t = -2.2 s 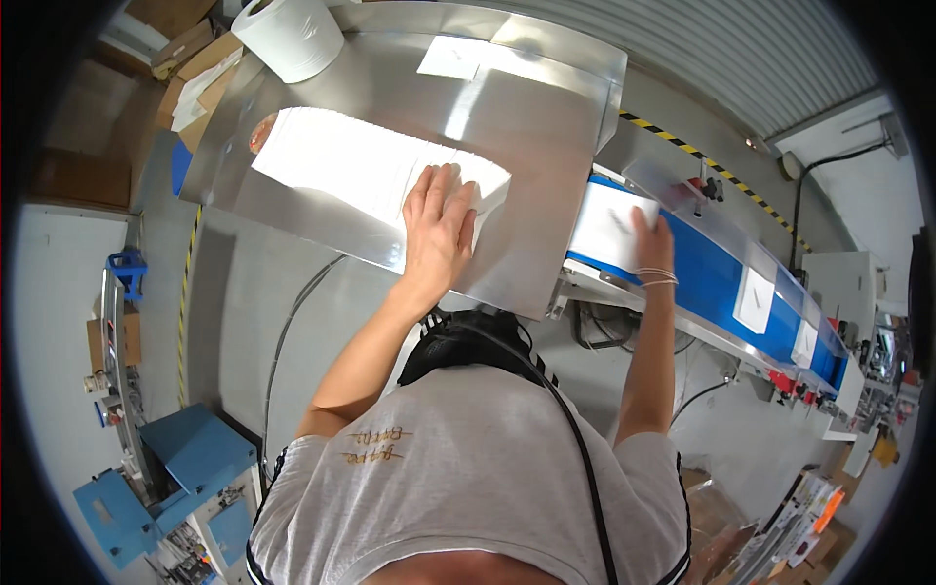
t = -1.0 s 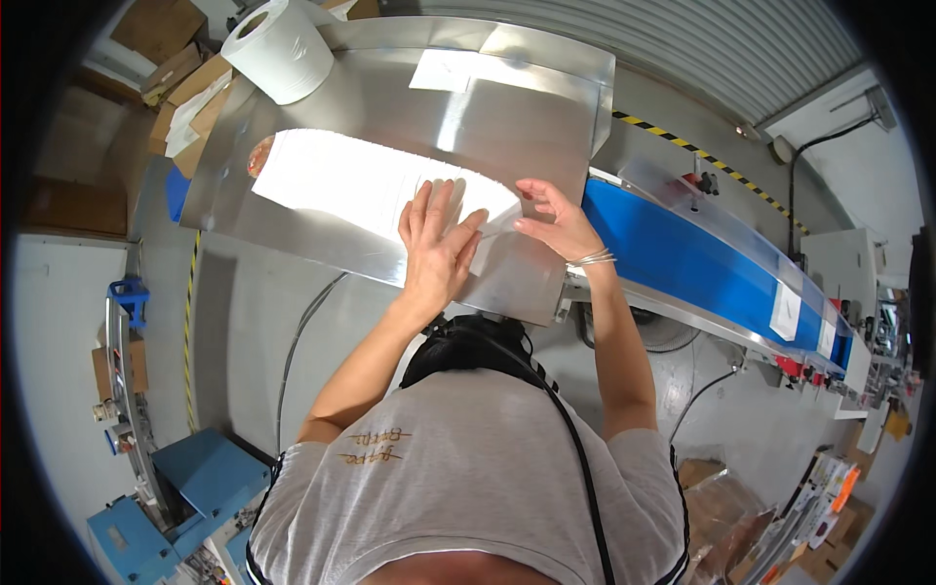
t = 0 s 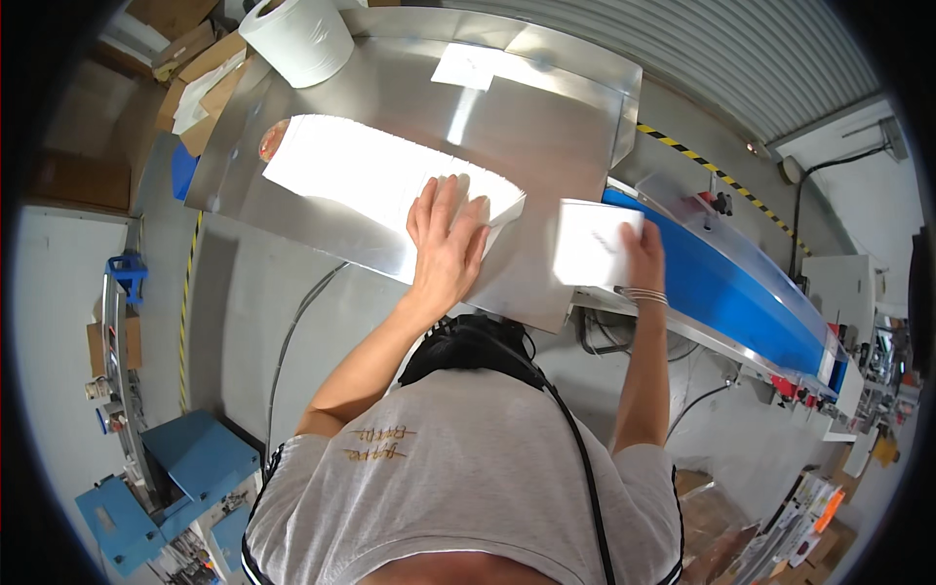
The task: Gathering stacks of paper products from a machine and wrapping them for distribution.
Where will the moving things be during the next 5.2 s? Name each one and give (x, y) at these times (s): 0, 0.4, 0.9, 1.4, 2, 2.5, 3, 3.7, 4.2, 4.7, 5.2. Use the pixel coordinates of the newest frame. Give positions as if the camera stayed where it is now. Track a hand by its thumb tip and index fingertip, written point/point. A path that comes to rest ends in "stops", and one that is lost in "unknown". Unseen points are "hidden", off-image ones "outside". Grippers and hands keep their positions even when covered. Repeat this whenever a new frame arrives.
small white napkin stack: (597, 244) (802, 352) (802, 352) (802, 352) (802, 352) hidden hidden hidden hidden hidden hidden
small white napkin stack: hidden (519, 210) (564, 232) (525, 222) (642, 247) (573, 275) (664, 252) (795, 326) stops
small white napkin stack: hidden hidden hidden hidden hidden (493, 198) (493, 198) (539, 223) (790, 318) stops
small white napkin stack: hidden hidden hidden hidden hidden hidden hidden hidden (431, 163) (632, 230) (750, 273)
left hand: (485, 231)/(486, 205) (478, 235)/(493, 216) (475, 231)/(482, 204) (477, 236)/(481, 211) (462, 231)/(469, 201) (460, 231)/(472, 206) (454, 228)/(466, 205) (451, 224)/(457, 196) (445, 226)/(461, 205) (435, 213)/(439, 183) (441, 214)/(448, 188)
right hand: (623, 229)/(627, 226) (618, 234)/(637, 204) (579, 235)/(589, 201) (519, 213)/(517, 182) (665, 239)/(669, 239) (614, 252)/(611, 234) (678, 241)/(691, 239) (565, 213)/(568, 204) (562, 217)/(577, 181) (650, 224)/(662, 225) (493, 207)/(491, 171)

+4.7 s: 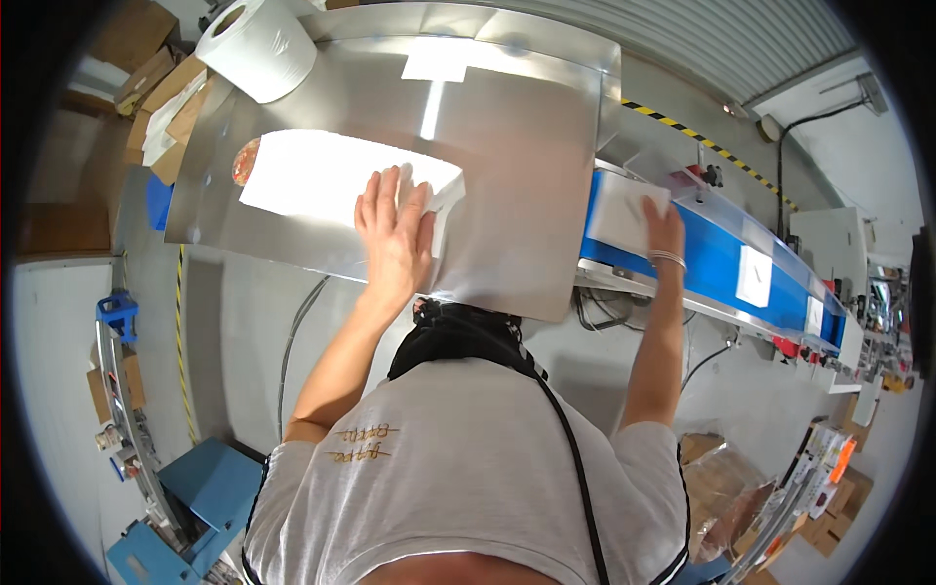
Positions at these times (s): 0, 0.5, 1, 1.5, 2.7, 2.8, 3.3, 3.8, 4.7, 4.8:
small white napkin stack: (626, 214) (765, 275) (765, 275) (765, 275) (765, 275) (765, 275) hidden hidden hidden hidden
small white napkin stack: hidden (435, 198) (652, 229) (782, 293) (782, 293) (782, 293) (782, 293) (782, 293) hidden hidden
small white napkin stack: hidden hidden (430, 179) (528, 202) (720, 256) stops
small white napkin stack: hidden hidden hidden hidden (630, 213) (803, 305) stops
small white napkin stack: hidden hidden hidden hidden (297, 169) (311, 171) (532, 201) (756, 275) stops
small white napkin stack: hidden hidden hidden hidden hidden hidden hidden (393, 183) (660, 231) (660, 231)
left hand: (424, 219)/(424, 187) (430, 219)/(434, 191) (417, 219)/(424, 194) (409, 216)/(399, 186) (395, 212)/(399, 185) (395, 215)/(403, 190) (381, 208)/(378, 179) (384, 212)/(394, 190) (376, 210)/(388, 186) (381, 209)/(385, 182)
right hand: (639, 200)/(650, 199) (480, 203)/(474, 167) (642, 203)/(670, 193) (550, 190)/(550, 180) (640, 201)/(668, 191) (581, 190)/(598, 160) (566, 188)/(570, 184) (475, 195)/(472, 155) (471, 194)/(467, 152) (425, 193)/(418, 155)

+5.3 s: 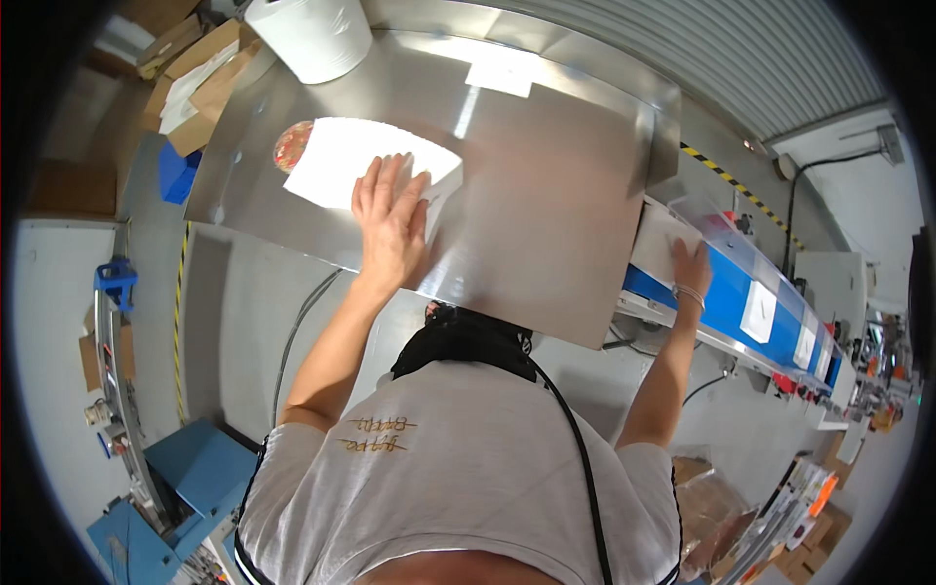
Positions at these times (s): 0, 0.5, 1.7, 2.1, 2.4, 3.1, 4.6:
small white napkin stack: (665, 246) (809, 361) (809, 361) (809, 361) (809, 361) hidden hidden
small white napkin stack: hidden (546, 221) (778, 344) (778, 344) (778, 344) (778, 344) hidden
small white napkin stack: hidden hidden (592, 223) (704, 276) (704, 276) (704, 276) hidden
small white napkin stack: hidden hidden hidden hidden (320, 249) (691, 260) (807, 380)
left hand: (416, 205)/(427, 176) (424, 204)/(426, 168) (395, 199)/(397, 176) (392, 200)/(396, 168) (399, 204)/(411, 180) (385, 190)/(387, 164) (388, 185)/(390, 161)
right hand: (674, 236)/(690, 237) (480, 196)/(482, 169) (617, 215)/(612, 210) (643, 221)/(672, 202) (456, 189)/(458, 150) (688, 244)/(717, 246) (423, 168)/(423, 134)

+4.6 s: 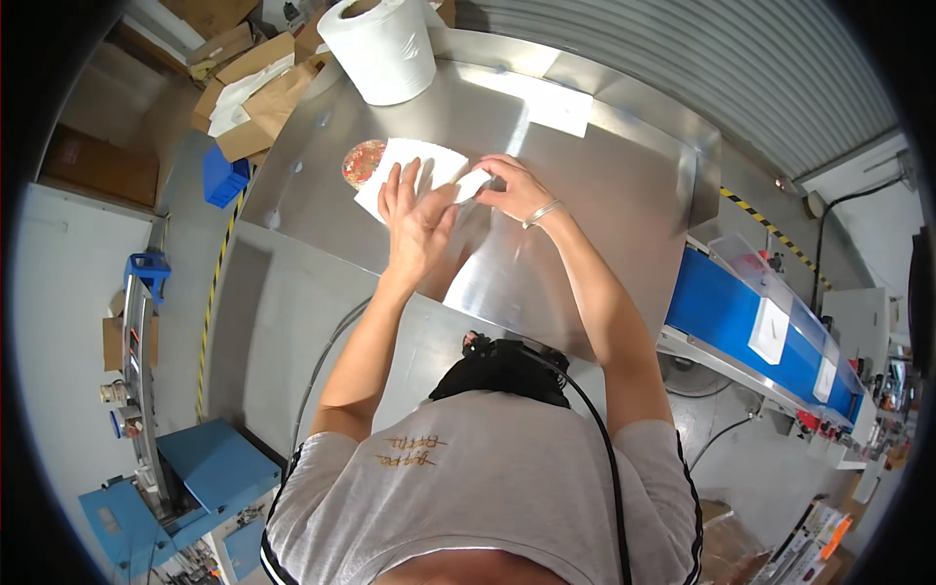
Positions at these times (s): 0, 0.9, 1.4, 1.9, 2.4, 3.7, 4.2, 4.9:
row of folded white napkins: (409, 175) (409, 175) (409, 176) (602, 280) (629, 289) (625, 274) (629, 273) (620, 264)
small white napkin stack: (471, 186) (807, 351) (807, 351) (807, 351) (807, 351) hidden hidden hidden
small white napkin stack: hidden (425, 183) (574, 223) (739, 312) (852, 396) (852, 396) (852, 396) hidden
small white napkin stack: hidden hidden hidden hidden hidden (681, 312) (665, 308) (783, 340)
left hand: (446, 211)/(450, 188) (420, 211)/(432, 193) (398, 200)/(378, 148) (567, 298)/(578, 254) (600, 321)/(622, 303) (588, 306)/(613, 288) (582, 300)/(604, 281) (576, 293)/(600, 275)
right hand: (478, 197)/(479, 165) (541, 226)/(546, 188) (566, 216)/(569, 210) (738, 303)/(743, 300) (691, 315)/(703, 292) (717, 308)/(735, 285) (656, 294)/(656, 279) (636, 298)/(646, 255)

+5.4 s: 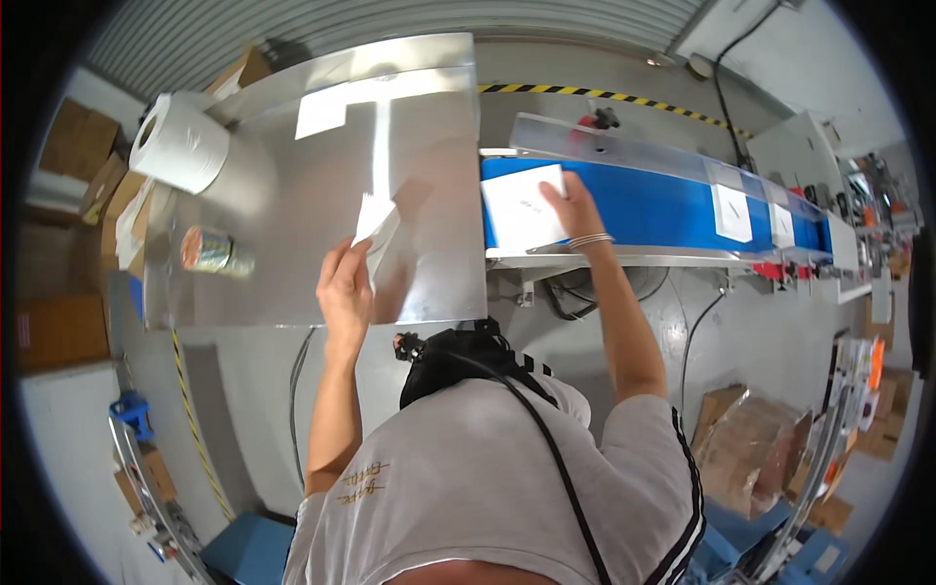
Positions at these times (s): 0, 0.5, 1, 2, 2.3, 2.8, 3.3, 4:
row of folded white napkins: (376, 227) (508, 241) (557, 249) (795, 253) (795, 253) (795, 253) hidden hidden
small white napkin stack: (526, 208) (693, 206) (693, 206) (693, 206) (693, 206) hidden hidden hidden
left hand: (361, 258)/(367, 241) (460, 267)/(484, 251) (525, 239)/(529, 214) (462, 255)/(467, 255) (510, 291)/(516, 275) (505, 270)/(512, 255) (500, 292)/(508, 273) (433, 509)/(440, 505)
right hand: (541, 187)/(544, 186) (634, 183)/(640, 169) (581, 225)/(572, 214) (519, 374)/(517, 381) (530, 339)/(524, 339) (467, 403)/(467, 404) (392, 455)/(395, 451) (365, 507)/(361, 500)

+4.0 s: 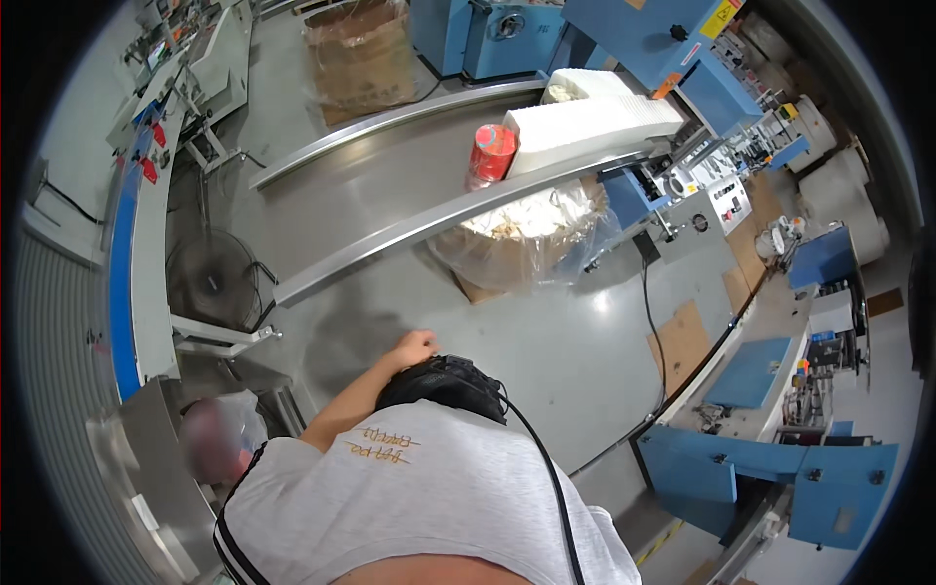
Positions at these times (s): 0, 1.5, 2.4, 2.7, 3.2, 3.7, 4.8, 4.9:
red cylindrical can: (491, 155) (491, 155) (491, 155) (486, 158) (462, 138) stops
loose white napkin: hidden hidden hidden hidden (495, 160) (537, 203) hidden hidden
left hand: (434, 348)/(433, 341) (386, 184)/(384, 184) (401, 180)/(399, 184) (483, 180)/(475, 143) (484, 180)/(476, 142) (517, 191)/(484, 154) (513, 183)/(487, 161) (510, 184)/(483, 162)
right hand: (518, 413)/(514, 419) (543, 116)/(539, 95) (524, 98)/(525, 94) (492, 170)/(490, 149) (510, 185)/(506, 169) (536, 208)/(531, 197) (630, 147)/(641, 136) (632, 148)/(642, 134)

